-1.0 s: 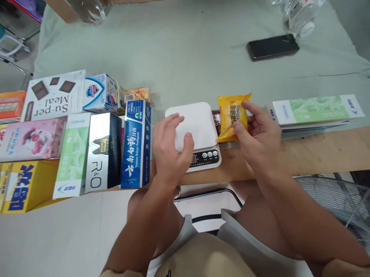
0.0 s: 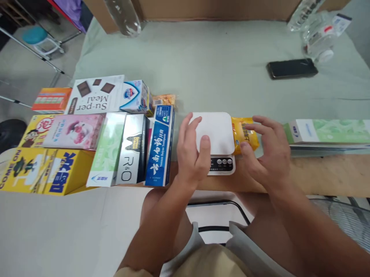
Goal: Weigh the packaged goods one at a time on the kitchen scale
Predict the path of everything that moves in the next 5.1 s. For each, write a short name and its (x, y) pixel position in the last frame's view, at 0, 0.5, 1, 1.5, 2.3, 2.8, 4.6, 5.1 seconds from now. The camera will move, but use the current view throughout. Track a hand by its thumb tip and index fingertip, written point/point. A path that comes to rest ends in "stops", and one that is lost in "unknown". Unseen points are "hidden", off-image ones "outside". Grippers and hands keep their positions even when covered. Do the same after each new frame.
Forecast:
clear orange snack packet: (164, 100) (165, 102) (213, 122) (215, 130) (282, 148) (251, 169) stops
blue Yunnan Baiyao toothpaste box: (160, 145) (160, 145) (160, 145) (160, 145) (160, 145) (160, 145) (169, 146) (214, 140)
left hand: (207, 136)/(202, 118) (187, 130)/(180, 114) (186, 133)/(186, 119) (213, 142)/(210, 131) (242, 162)/(244, 148) (233, 158)/(232, 149) (186, 171)/(172, 146) (228, 184)/(220, 143)
right hand: (243, 143)/(242, 128) (175, 111)/(165, 98) (218, 132)/(219, 114) (216, 150)/(214, 136) (266, 162)/(275, 150) (248, 182)/(251, 171) (179, 187)/(165, 170) (212, 187)/(205, 186)

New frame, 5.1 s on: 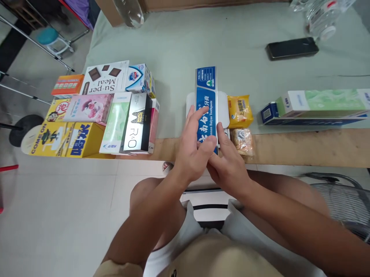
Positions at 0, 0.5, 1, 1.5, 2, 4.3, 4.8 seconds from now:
blue Yunnan Baiyao toothpaste box: (206, 109) (215, 111) (224, 106) (295, 130) outside (318, 129) (318, 129)
silver and black R&O toothpaste box: (138, 122) (138, 122) (138, 122) (138, 122) (138, 122) (138, 122) (135, 105)
right hand: (206, 155)/(194, 139) (210, 155)/(210, 131) (213, 145)/(216, 136) unknown

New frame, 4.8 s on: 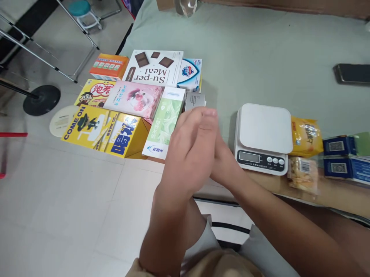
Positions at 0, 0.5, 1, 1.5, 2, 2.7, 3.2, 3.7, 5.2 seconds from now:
silver and black R&O toothpaste box: (195, 104) (277, 121) (296, 128) (307, 128) outside outside stops
pink and white toothpaste box: (191, 126) (191, 126) (191, 126) (191, 126) (191, 126) (191, 126) (191, 126) (191, 126) (279, 125)
left hand: (208, 109)/(220, 117) (286, 129)/(284, 95) (308, 124)/(285, 103) (345, 147)/(314, 123) outside outside outside (347, 149)/(334, 160) (305, 129)/(299, 122)
right hand: (188, 146)/(192, 116) (266, 155)/(270, 124) (295, 154)/(299, 133) (268, 159)/(273, 145) outside outside outside unknown

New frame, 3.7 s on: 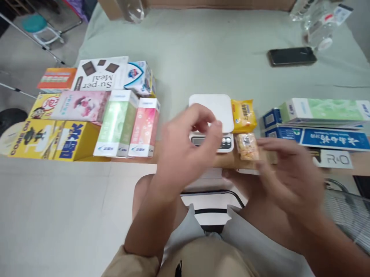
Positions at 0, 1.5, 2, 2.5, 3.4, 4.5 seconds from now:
pink and white toothpaste box: (145, 127) (213, 110) (214, 113) (251, 108) (340, 133) (326, 130)
left hand: (217, 120)/(215, 130) (212, 111)/(217, 106) (210, 107)/(209, 111) (276, 107)/(219, 69) (313, 157)/(291, 124) (327, 134)/(283, 106)

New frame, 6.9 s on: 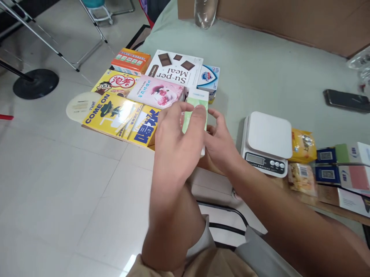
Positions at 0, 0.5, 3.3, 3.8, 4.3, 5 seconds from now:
green and white toothpaste box: (195, 119) (283, 130) outside outside stops
pink and white toothpaste box: (184, 121) (184, 121) (184, 121) (184, 121) (184, 121) (188, 114)
left hand: (201, 102)/(199, 117) (319, 132)/(303, 128) outside/(350, 181) outside (291, 134)/(281, 128) (211, 125)/(203, 118)
right hand: (192, 129)/(206, 109) (284, 137)/(284, 126) unknown

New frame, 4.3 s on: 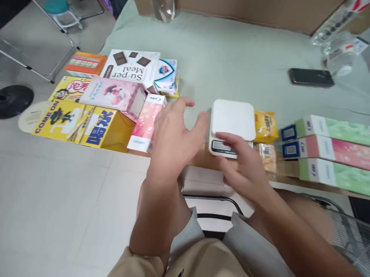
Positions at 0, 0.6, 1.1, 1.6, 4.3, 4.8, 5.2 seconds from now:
pink and white toothpaste box: (147, 122) (144, 112) (170, 116) (234, 114) outside outside hidden
left hand: (211, 116)/(208, 112) (159, 120)/(156, 114) (173, 120)/(172, 119) (244, 127)/(237, 118) (359, 156)/(352, 124) outside (235, 103)/(235, 113)

